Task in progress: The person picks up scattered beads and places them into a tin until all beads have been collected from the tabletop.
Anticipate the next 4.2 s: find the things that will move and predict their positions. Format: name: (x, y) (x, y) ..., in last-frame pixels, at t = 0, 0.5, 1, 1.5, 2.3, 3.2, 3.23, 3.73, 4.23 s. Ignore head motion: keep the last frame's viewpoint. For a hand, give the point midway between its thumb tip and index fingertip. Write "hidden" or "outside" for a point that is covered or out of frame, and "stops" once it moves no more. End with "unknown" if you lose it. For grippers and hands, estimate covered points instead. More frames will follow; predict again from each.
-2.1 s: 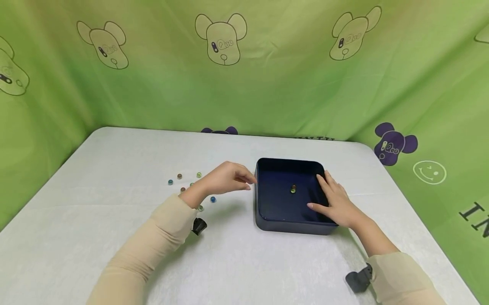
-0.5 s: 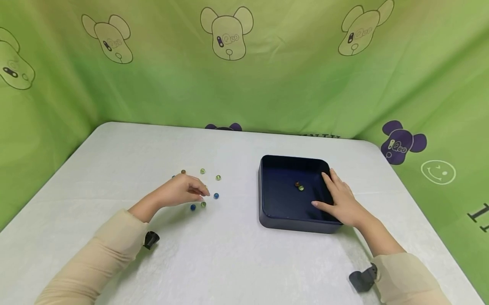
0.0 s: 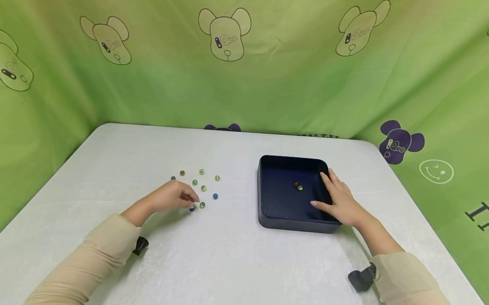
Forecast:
dark blue glass marble: (192, 208) (193, 208) (192, 207) (194, 206) (198, 203) (240, 196) (242, 196) (261, 192) (276, 192)
left hand: (208, 205) (205, 208) (206, 208) (207, 208) (211, 206) (253, 198) (255, 198) (273, 194) (287, 194)

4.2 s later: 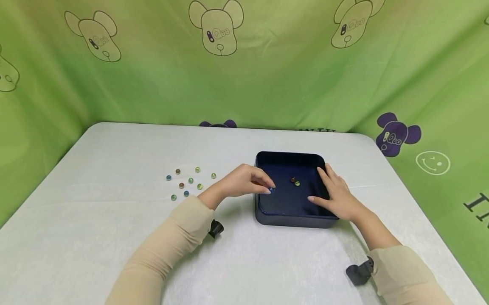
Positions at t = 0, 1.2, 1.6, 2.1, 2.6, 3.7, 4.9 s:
dark blue glass marble: (272, 189) (284, 188) (286, 189) hidden hidden (285, 184) (285, 184)
left hand: (284, 191) (300, 190) (301, 190) (297, 195) (295, 196) (282, 186) (248, 189)

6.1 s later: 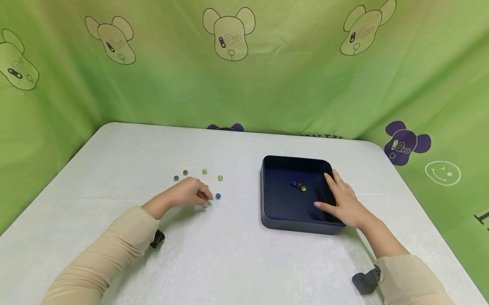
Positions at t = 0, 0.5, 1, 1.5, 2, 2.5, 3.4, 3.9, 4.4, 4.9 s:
green glass marble: (205, 205) (206, 204) (207, 204) (212, 202) (229, 196) (252, 194) (280, 194) (287, 194) stops
left hand: (222, 203) (220, 206) (220, 207) (225, 204) (242, 197) (265, 195) (293, 196) (301, 196) (305, 196) (304, 198)

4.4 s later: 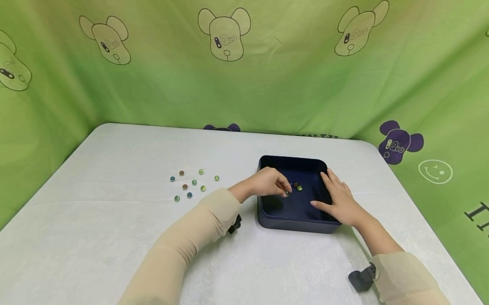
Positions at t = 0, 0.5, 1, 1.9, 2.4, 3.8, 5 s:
left hand: (301, 195) (300, 197) (297, 201) (292, 187) (269, 192) (234, 195) (230, 196)

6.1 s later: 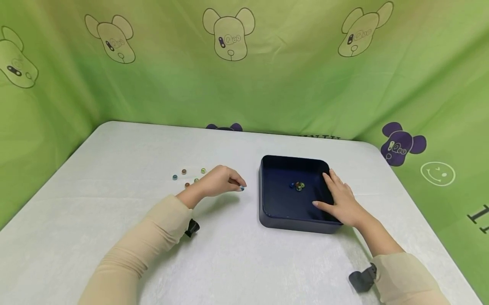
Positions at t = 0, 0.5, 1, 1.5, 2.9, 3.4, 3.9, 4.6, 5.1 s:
light blue glass marble: (242, 188) (261, 187) (275, 186) (286, 186) hidden hidden (290, 188) stops
left hand: (256, 188) (273, 187) (288, 187) (299, 188) (300, 196) (299, 197) (303, 191) (278, 187) (257, 183)

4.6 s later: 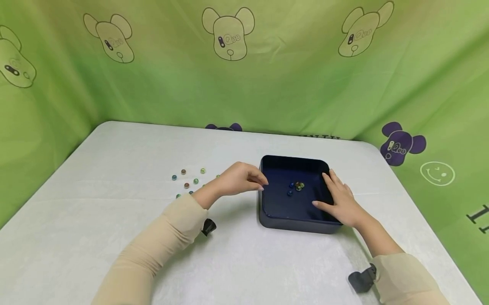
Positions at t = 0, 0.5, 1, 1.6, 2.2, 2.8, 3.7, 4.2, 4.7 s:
left hand: (277, 187) (257, 184) (239, 181) (219, 178) (198, 172) (189, 175) (188, 178) (188, 174) (193, 169)

